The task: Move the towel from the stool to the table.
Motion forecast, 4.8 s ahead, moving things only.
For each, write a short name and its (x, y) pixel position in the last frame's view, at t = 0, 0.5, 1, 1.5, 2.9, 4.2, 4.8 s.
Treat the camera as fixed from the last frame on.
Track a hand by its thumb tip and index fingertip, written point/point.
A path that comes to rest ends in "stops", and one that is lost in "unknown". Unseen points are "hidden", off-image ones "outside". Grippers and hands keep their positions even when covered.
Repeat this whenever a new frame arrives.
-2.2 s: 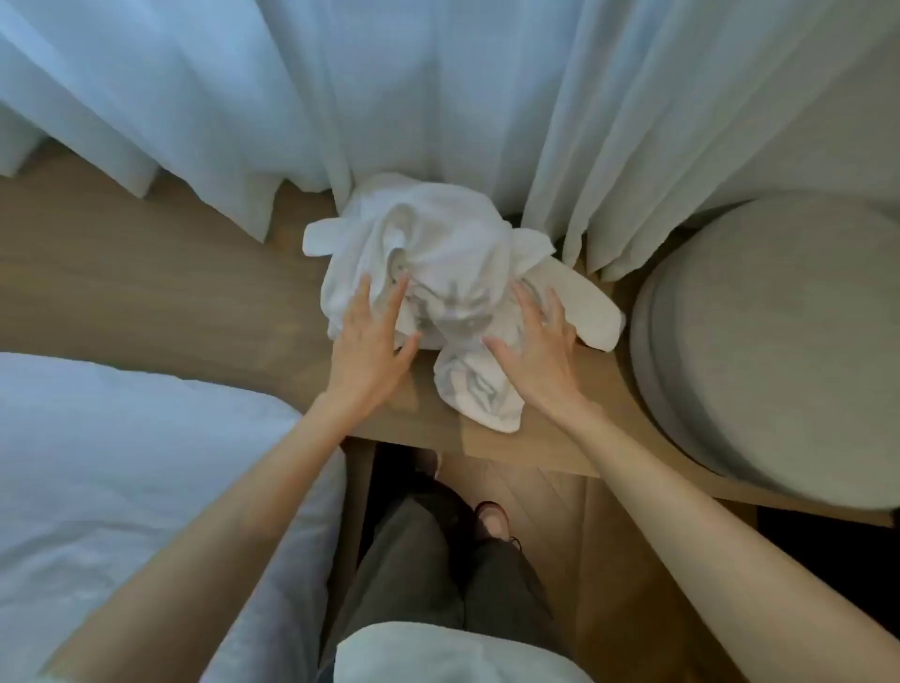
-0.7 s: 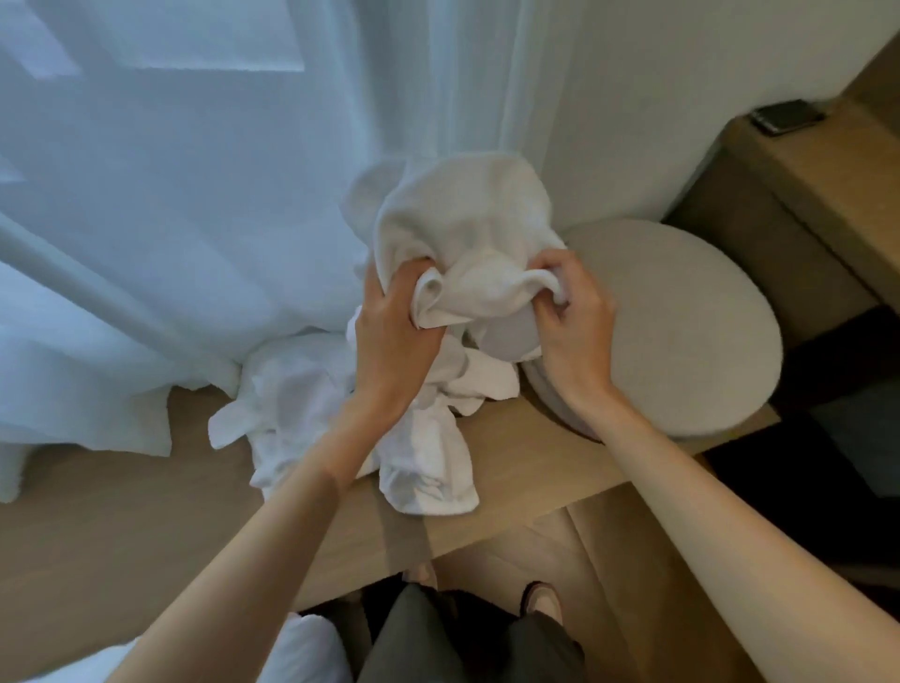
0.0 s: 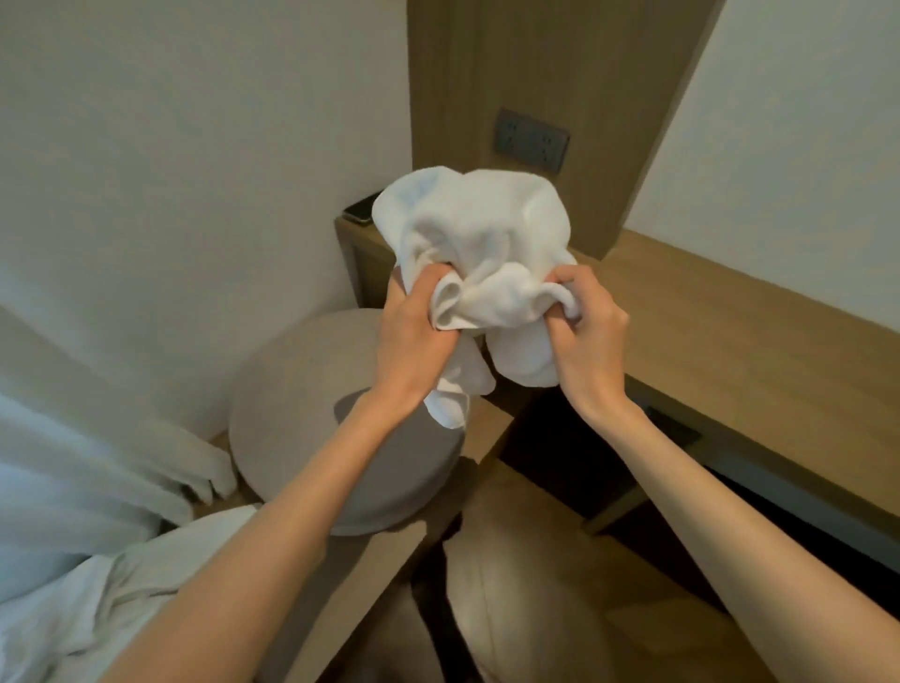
small white towel: (478, 253) (568, 155) (525, 230) (517, 231) (497, 240) stops
white towel with logo: (56, 620) (56, 620) (56, 620) (56, 620) (56, 620) (56, 620) (25, 681)
left hand: (461, 302)/(461, 282) (553, 181)/(550, 171) (518, 277)/(521, 237) (521, 263)/(521, 235) (296, 606)/(250, 569) outside outside
right hand: (548, 299)/(541, 286) (619, 198)/(611, 182) (550, 269)/(554, 246) (543, 268)/(546, 253) (370, 530)/(338, 501) outside (17, 677)/(2, 643)

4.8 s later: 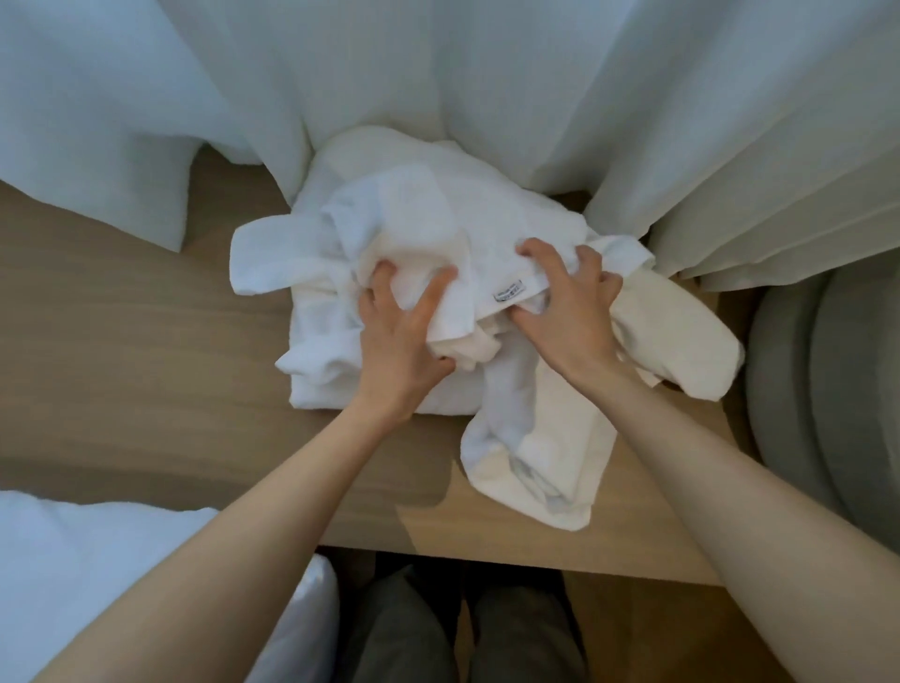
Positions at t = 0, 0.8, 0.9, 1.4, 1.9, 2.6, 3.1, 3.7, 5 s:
white towel with logo: (429, 253) (514, 146) (571, 119) outside hidden hidden outside outside outside
left hand: (454, 352)/(444, 271) (500, 309)/(527, 137) (597, 336)/(677, 111) unknown
right hand: (509, 301)/(523, 243) (834, 208)/(848, 54) outside unknown

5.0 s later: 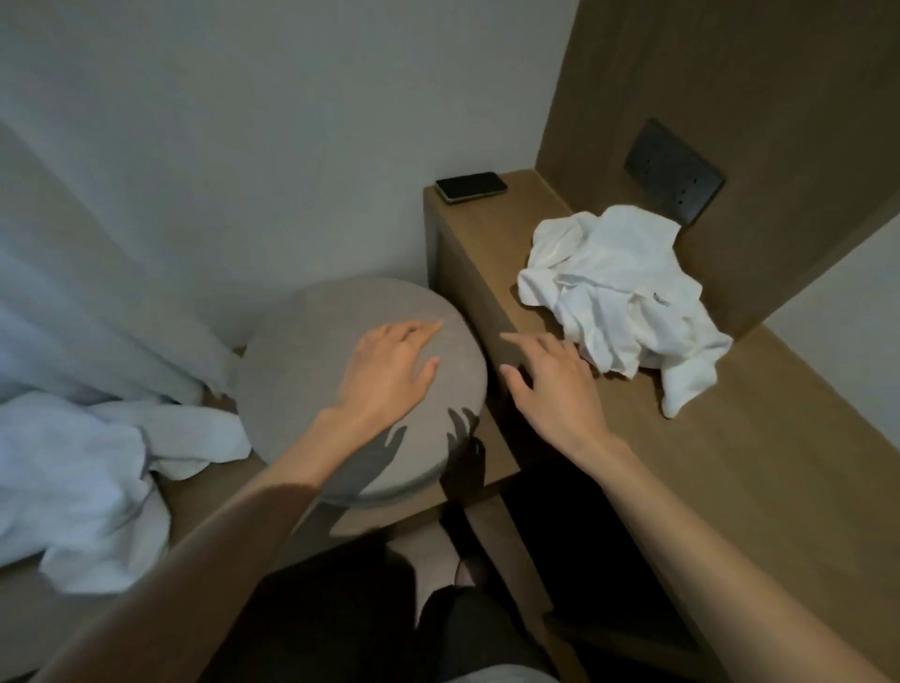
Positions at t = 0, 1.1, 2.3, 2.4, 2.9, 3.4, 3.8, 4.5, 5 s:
plain white towel: (77, 486) (77, 486) (77, 486) (77, 486) (24, 463) outside outside outside (462, 445)
left hand: (437, 355)/(438, 312) outside outside (16, 485)/(10, 438) outside outside outside (31, 361)/(33, 313) (512, 208)/(503, 163)
right hand: (506, 363)/(504, 332) outside (3, 516)/(29, 466) (22, 516)/(40, 465) (57, 489)/(47, 481) outside outside (44, 420)/(1, 395) (694, 265)/(691, 190)

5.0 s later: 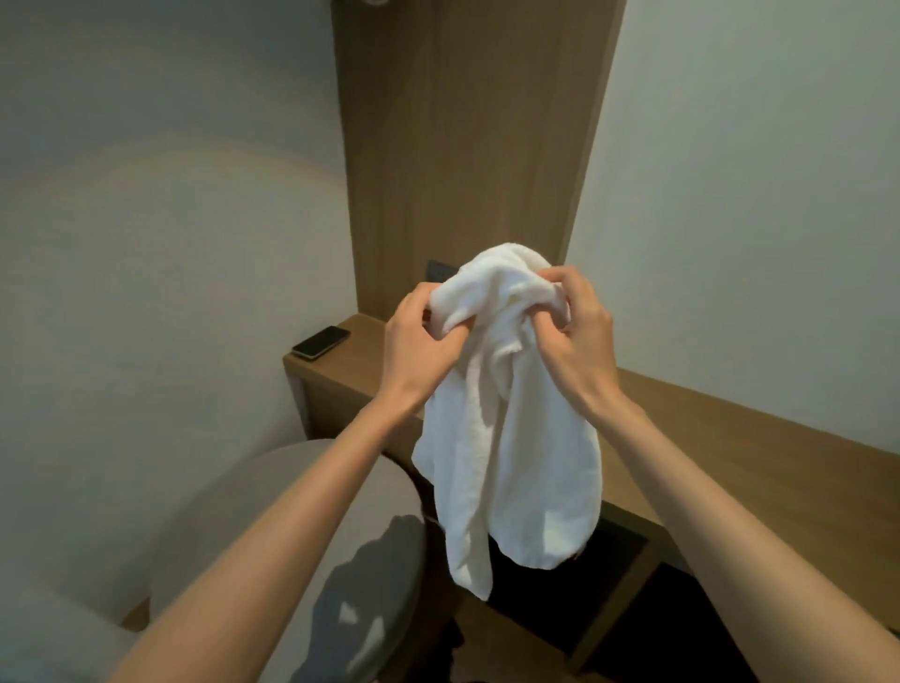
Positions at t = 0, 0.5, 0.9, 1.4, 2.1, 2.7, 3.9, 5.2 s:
plain white towel: (506, 408) (517, 272) (508, 322) (492, 370) (506, 360) stops
left hand: (467, 318)/(458, 303) (507, 205)/(504, 197) (505, 264)/(492, 243) (495, 354)/(478, 317) (493, 330)/(479, 309) (418, 406)/(395, 384) outside outside
right hand: (538, 309)/(530, 290) (561, 198)/(554, 177) (539, 268)/(531, 260) (502, 331)/(501, 320) (518, 314)/(513, 301) (456, 392)/(440, 376) outside outside

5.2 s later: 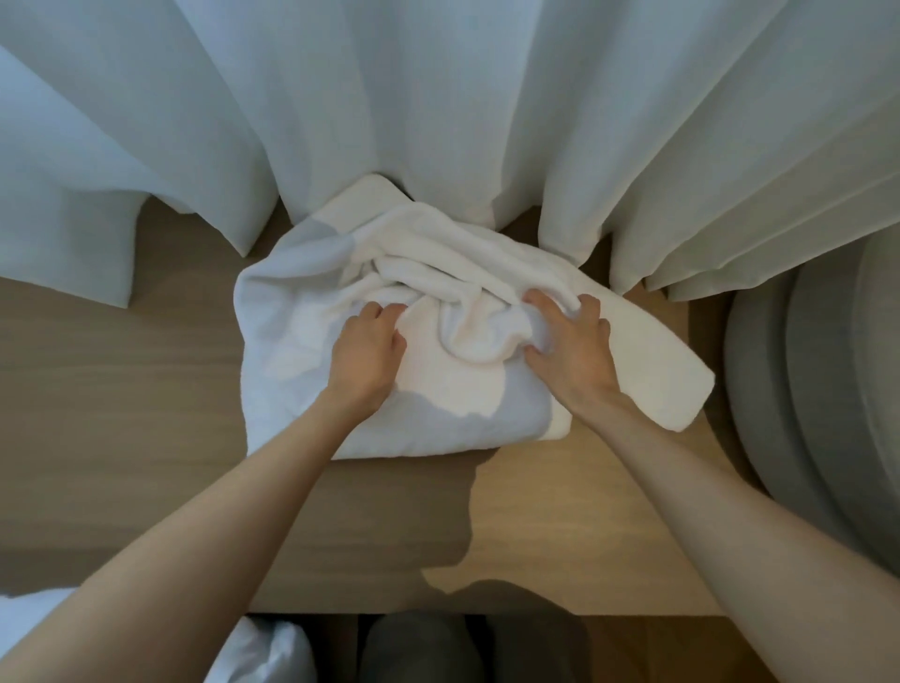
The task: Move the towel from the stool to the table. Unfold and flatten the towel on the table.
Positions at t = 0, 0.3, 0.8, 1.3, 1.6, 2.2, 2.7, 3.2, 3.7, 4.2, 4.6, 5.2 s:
long white towel with label: (464, 296) (461, 275) (601, 248) outside outside hidden outside outside outside stops
left hand: (395, 329)/(400, 301) (383, 296)/(404, 270) (742, 283)/(811, 188) unknown
right hand: (526, 338)/(528, 290) (555, 314)/(565, 253) unknown

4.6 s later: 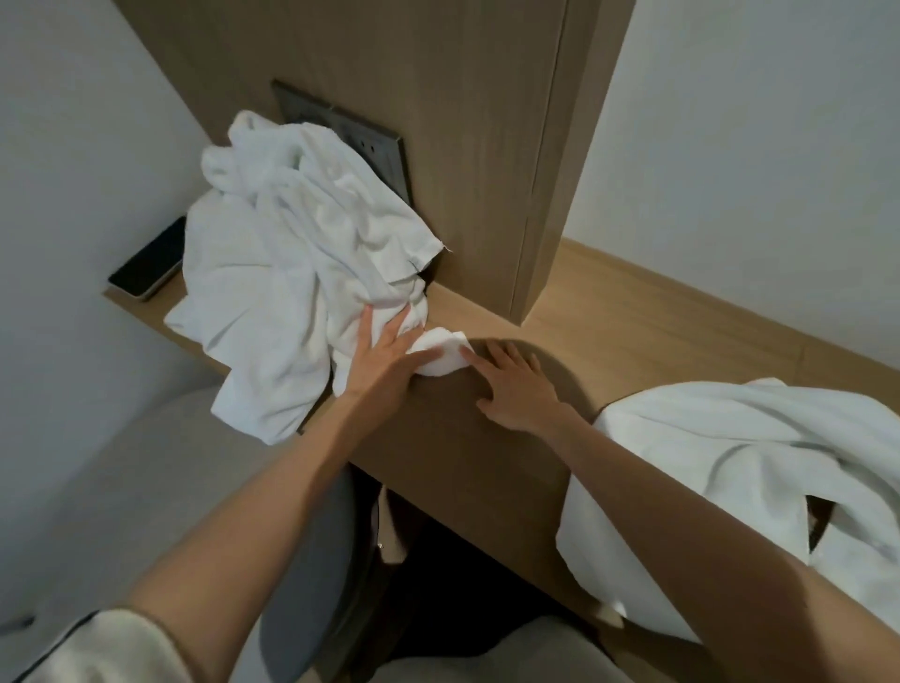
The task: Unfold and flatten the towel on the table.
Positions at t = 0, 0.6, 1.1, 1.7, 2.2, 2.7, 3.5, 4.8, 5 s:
long white towel with label: (759, 479) (769, 483) (749, 480) (775, 487) (758, 499) (766, 521) (756, 533) (752, 459) (762, 465)
left hand: (418, 360)/(439, 341) (578, 426)/(575, 399) (622, 497)/(612, 480) (594, 507)/(624, 478) (568, 548)/(562, 492) (612, 547)/(583, 486) (638, 426)/(640, 438) (541, 435)/(514, 379) (538, 399)/(521, 366)
right hand: (477, 395)/(462, 341) (661, 401)/(644, 363) (743, 487)/(716, 444) (779, 600)/(780, 577) (742, 541)/(731, 523) (730, 614)/(738, 584) (796, 534)/(810, 519) (645, 515)/(660, 456) (694, 543)/(684, 521)

